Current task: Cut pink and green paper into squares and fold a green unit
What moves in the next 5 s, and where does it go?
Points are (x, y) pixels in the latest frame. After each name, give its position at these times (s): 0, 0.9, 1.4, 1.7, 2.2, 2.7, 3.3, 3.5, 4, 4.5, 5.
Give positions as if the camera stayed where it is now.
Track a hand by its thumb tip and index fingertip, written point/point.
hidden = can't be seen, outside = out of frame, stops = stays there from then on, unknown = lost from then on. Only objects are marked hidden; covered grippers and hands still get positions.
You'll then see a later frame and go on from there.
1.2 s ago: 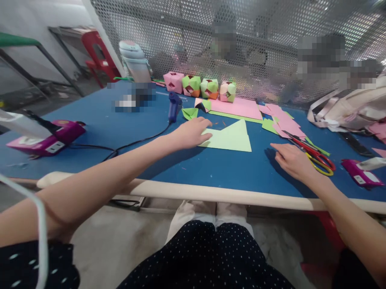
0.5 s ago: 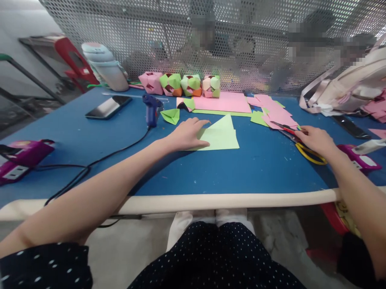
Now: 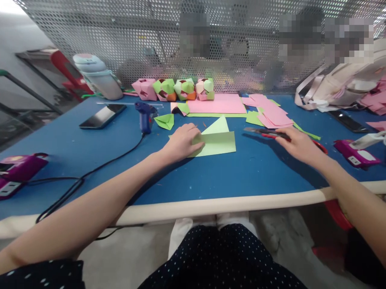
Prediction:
red and black utility knife: (270, 134) (261, 153) (260, 152) (261, 154) (260, 155) (258, 156) (254, 158) (253, 158) (248, 166) (244, 167) (240, 169)
left hand: (202, 142)/(199, 140) (211, 153)/(220, 148) (211, 153)/(219, 151) stops
right hand: (277, 138)/(274, 132) (269, 157)/(260, 151) (269, 157)/(260, 151) (269, 158)/(260, 152) (268, 159)/(259, 154) (266, 160)/(259, 155) (264, 162)/(257, 156) (264, 163)/(257, 157) (261, 172)/(255, 164) (259, 173)/(251, 165) (256, 174)/(249, 167)

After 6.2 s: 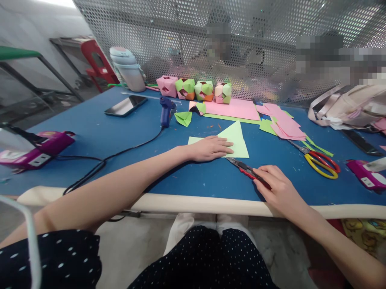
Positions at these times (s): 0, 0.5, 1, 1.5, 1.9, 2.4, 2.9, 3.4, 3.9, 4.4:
red and black utility knife: (249, 172) (246, 171) (244, 171) (243, 171) (238, 170) (234, 171) (228, 170) (225, 170) (221, 170) (219, 170)
left hand: (226, 155)/(232, 154) (225, 150)/(231, 152) (216, 150)/(224, 149) (216, 150)/(225, 148) unknown
right hand: (257, 180)/(250, 171) (254, 178)/(247, 170) (253, 178)/(247, 170) (252, 180)/(246, 170) (248, 179)/(243, 170) (242, 178)/(236, 170) (238, 178)/(231, 170) (232, 181)/(228, 170) (229, 182)/(226, 170) (227, 181)/(224, 170)

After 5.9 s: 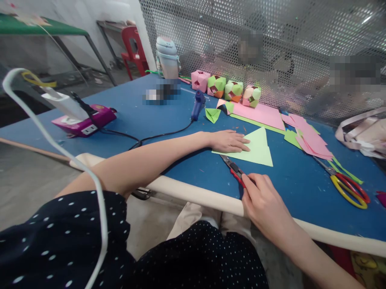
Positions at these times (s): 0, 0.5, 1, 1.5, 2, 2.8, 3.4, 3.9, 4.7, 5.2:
light green paper strip: hidden hidden hidden hidden hidden (263, 139) (327, 135) (319, 134) (308, 131) (315, 130)
red and black utility knife: (237, 173) (235, 172) (231, 170) (226, 172) (305, 157) (307, 168) stops
left hand: (241, 152)/(249, 151) (241, 152)/(249, 151) (241, 152)/(249, 151) (241, 151)/(249, 151) (244, 149)/(250, 137) (243, 134)/(256, 126) (238, 145)/(241, 141) (239, 146)/(241, 143) (238, 147)/(240, 145) (242, 147)/(242, 140)
right hand: (246, 188)/(241, 174) (244, 188)/(238, 174) (240, 185)/(234, 172) (238, 188)/(230, 176) (310, 167)/(305, 159) (281, 140)/(276, 138) (341, 144)/(346, 136) unknown

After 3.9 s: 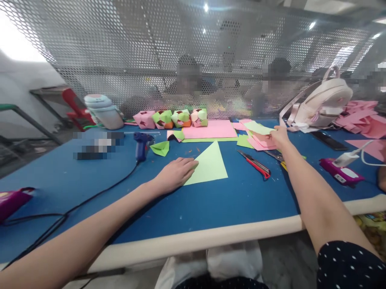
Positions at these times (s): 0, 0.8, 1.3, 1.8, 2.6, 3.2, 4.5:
light green paper sheet: (209, 166) (208, 167) (208, 166) (210, 165) (201, 158) (203, 167) (205, 165)
light green paper strip: (264, 129) (256, 130) stops
left hand: (193, 170)/(197, 165) (192, 171)/(197, 167) (194, 170)/(196, 162) (198, 184)/(201, 163) (184, 157)/(191, 154) (183, 157)/(185, 151) (180, 154)/(180, 150)

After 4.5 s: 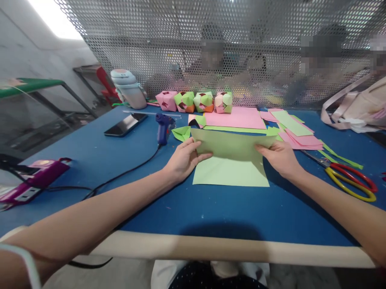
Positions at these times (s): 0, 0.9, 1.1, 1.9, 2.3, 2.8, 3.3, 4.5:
light green paper sheet: (232, 159) (224, 167) (225, 167) (228, 170) stops
left hand: (204, 143)/(204, 139) (196, 148)/(197, 150) (202, 162)/(198, 150) (197, 177)/(203, 164) (195, 178)/(202, 165) (194, 177)/(202, 165) (197, 176)/(200, 166) (201, 175)/(199, 166)
right hand: (255, 147)/(251, 144) (259, 178)/(246, 174) (261, 179)/(247, 173) (265, 182)/(255, 183) (267, 182)/(259, 183) (268, 182)/(260, 182) (266, 181)/(258, 181) (279, 178)/(267, 188)

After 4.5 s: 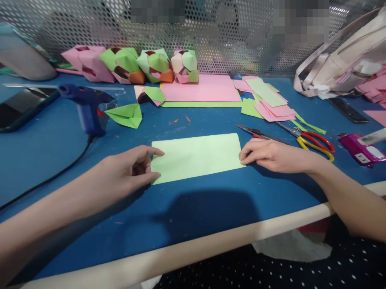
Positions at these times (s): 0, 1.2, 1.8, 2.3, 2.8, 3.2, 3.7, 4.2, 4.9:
light green paper sheet: (198, 157) (201, 157) (202, 155) (200, 153) (189, 155) (201, 161) (199, 158) (200, 153) (197, 155)
left hand: (163, 170)/(161, 158) (155, 175)/(160, 155) (189, 189)/(188, 183) (245, 218)/(231, 162) unknown
right hand: (256, 158)/(244, 170) (252, 160)/(245, 168) (252, 161)/(245, 171) (252, 165)/(245, 170) (146, 180)/(144, 186) (139, 174)/(136, 160) (186, 163)/(171, 140) (220, 146)/(209, 123) (233, 190)/(211, 156)

